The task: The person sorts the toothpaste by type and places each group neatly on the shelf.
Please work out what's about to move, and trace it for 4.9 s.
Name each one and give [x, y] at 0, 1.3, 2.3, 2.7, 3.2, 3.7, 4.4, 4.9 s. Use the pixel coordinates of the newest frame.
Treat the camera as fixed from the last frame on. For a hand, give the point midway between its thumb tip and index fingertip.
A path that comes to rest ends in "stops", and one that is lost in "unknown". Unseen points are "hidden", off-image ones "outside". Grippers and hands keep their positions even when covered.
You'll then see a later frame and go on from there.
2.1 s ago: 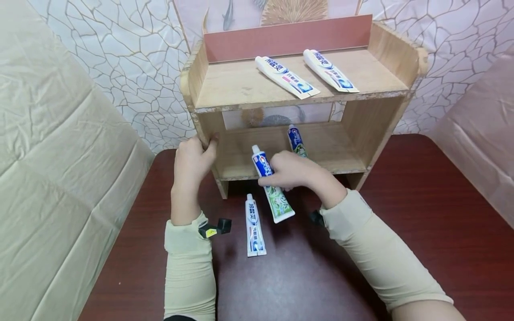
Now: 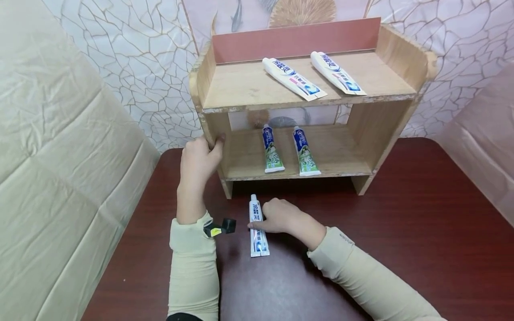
white toothpaste tube with blue lettering: [257, 227] [259, 219] [257, 194] [255, 187] [250, 170] [253, 161] [255, 146] [239, 150]
right hand: [264, 226] [263, 223] [260, 200] [256, 191] [252, 175] [255, 165] [256, 147] [243, 157]

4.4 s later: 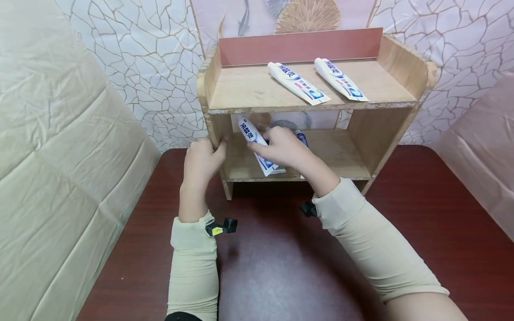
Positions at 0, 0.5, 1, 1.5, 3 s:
white toothpaste tube with blue lettering: [259, 147] [245, 151] [249, 105] [238, 86] [239, 83]
right hand: [259, 149] [248, 157] [251, 114] [243, 89] [259, 134]

